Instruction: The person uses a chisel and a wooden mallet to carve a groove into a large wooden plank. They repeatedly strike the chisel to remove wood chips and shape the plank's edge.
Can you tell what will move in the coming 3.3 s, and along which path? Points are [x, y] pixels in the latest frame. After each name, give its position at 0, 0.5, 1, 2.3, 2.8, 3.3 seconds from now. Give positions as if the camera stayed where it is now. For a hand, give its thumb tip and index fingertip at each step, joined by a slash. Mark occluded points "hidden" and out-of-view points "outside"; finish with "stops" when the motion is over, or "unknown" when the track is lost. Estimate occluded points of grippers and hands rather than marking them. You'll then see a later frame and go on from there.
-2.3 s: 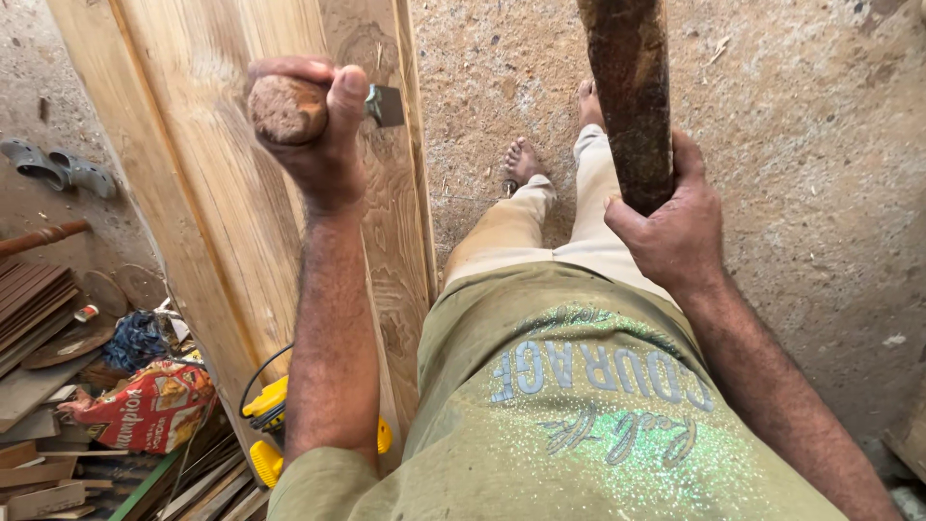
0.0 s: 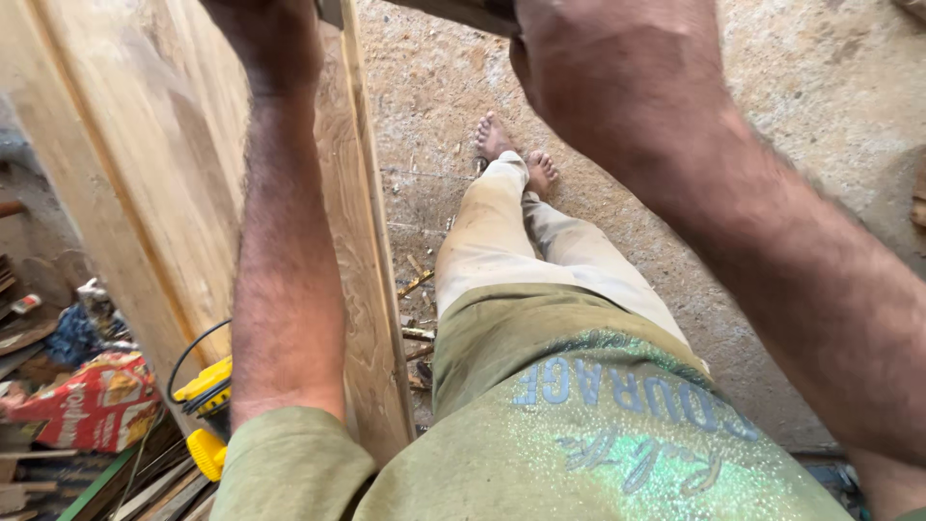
wide chisel with wooden handle: [330, 12] [333, 24] [335, 36] hidden [432, 53] [448, 17]
dark wooden club mallet: [456, 10] [527, 25] [470, 39] [754, 73] [593, 82] [655, 92]
right hand: [520, 47]/[548, 14] [547, 53]/[579, 12] [526, 65]/[551, 16] [703, 199]/[748, 149] [591, 197]/[626, 152] [624, 205]/[670, 149]

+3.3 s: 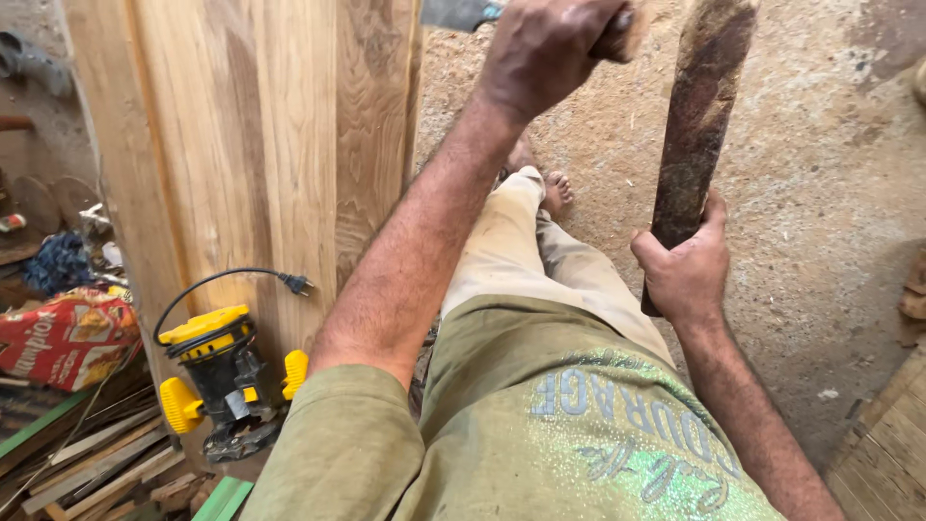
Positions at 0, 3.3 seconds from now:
wide chisel with wooden handle: [514, 17] outside
dark wooden club mallet: [699, 130] outside
left hand: [609, 26]/outside outside
right hand: [647, 233]/[701, 188] outside

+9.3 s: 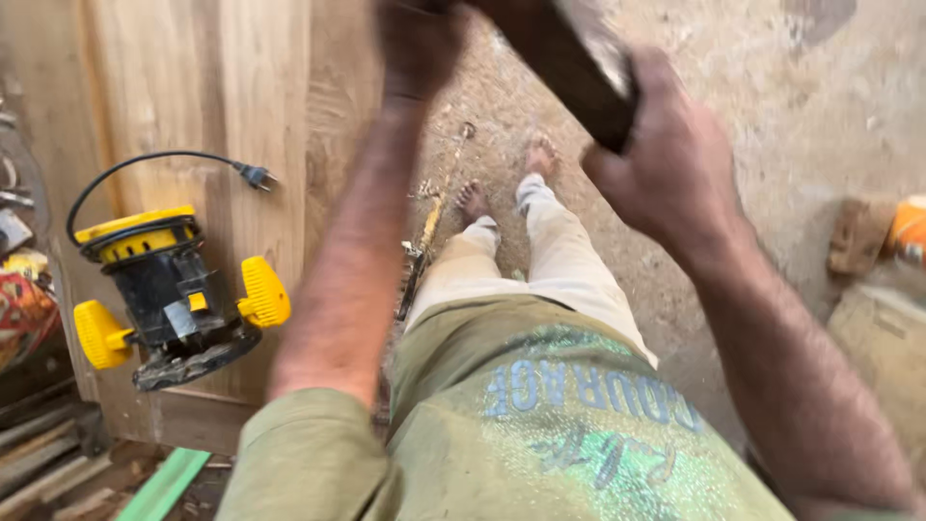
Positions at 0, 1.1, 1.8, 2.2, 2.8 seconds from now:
wide chisel with wooden handle: hidden [471, 104] outside [489, 43] [471, 76]
dark wooden club mallet: [557, 51] [251, 6] stops
left hand: outside/[461, 15] [558, 189]/[566, 168] [392, 134]/[342, 95] [388, 128]/[348, 94] [391, 125]/[343, 82]
right hand: [608, 146]/[638, 66] [475, 69]/[454, 85] outside [463, 4]/[474, 20] [444, 55]/[462, 61]

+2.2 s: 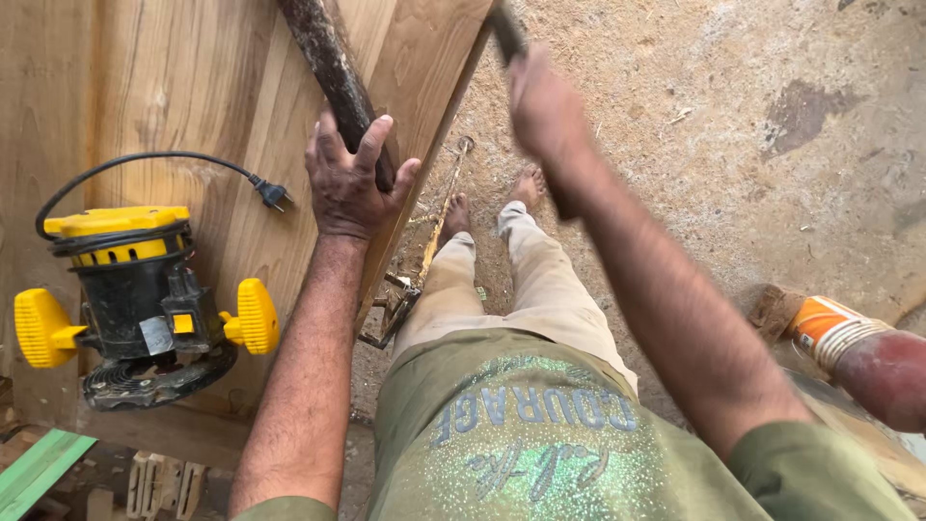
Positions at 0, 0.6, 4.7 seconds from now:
wide chisel with wooden handle: [532, 104] [509, 134] [534, 104]
dark wooden club mallet: [333, 69] [333, 69] [701, 248]
left hand: [413, 160]/[382, 119] [419, 163]/[379, 105] [616, 130]/[625, 105]
right hand: [520, 62]/[522, 75] [491, 110]/[503, 115] [590, 276]/[635, 253]

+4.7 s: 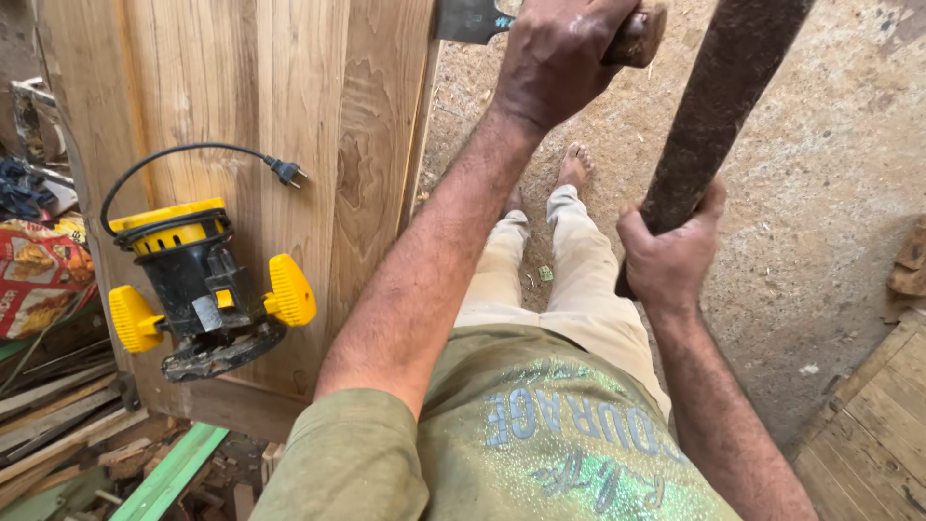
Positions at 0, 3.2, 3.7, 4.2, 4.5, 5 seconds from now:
dark wooden club mallet: [719, 101] [515, 171] [509, 213] [470, 232] [432, 228] [357, 257]
right hand: [632, 208]/[684, 172] [604, 182]/[631, 142] [588, 192]/[623, 152] [567, 211]/[599, 165] [568, 219]/[585, 168] [548, 229]/[560, 188]

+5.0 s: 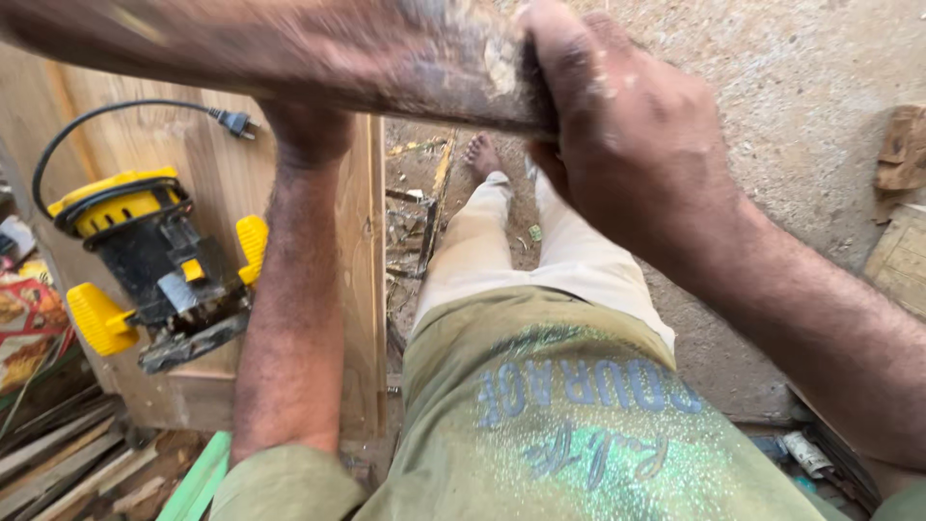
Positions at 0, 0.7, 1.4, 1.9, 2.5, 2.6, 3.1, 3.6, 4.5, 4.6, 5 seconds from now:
wide chisel with wooden handle: hidden hidden [407, 210] [445, 102] outside outside [481, 19] [473, 98] [503, 78] [505, 71] [489, 46]
dark wooden club mallet: [297, 51] [447, 51] [332, 0] [211, 14] stops
left hand: [350, 49]/[306, 17] [424, 51]/[425, 71] [491, 209]/[463, 211] [544, 192]/[531, 184] [388, 159]/[363, 131] [386, 161]/[362, 133] [370, 169]/[354, 139] [372, 167]/[353, 137] [389, 161]/[369, 137] stops
right hand: [532, 100]/[538, 25] [576, 136]/[593, 56] [386, 100]/[400, 8] [442, 51]/[432, 66] outside outside outside [438, 65]/[451, 63] [476, 27]/[466, 28] [481, 23]/[471, 19] outside/[461, 1]

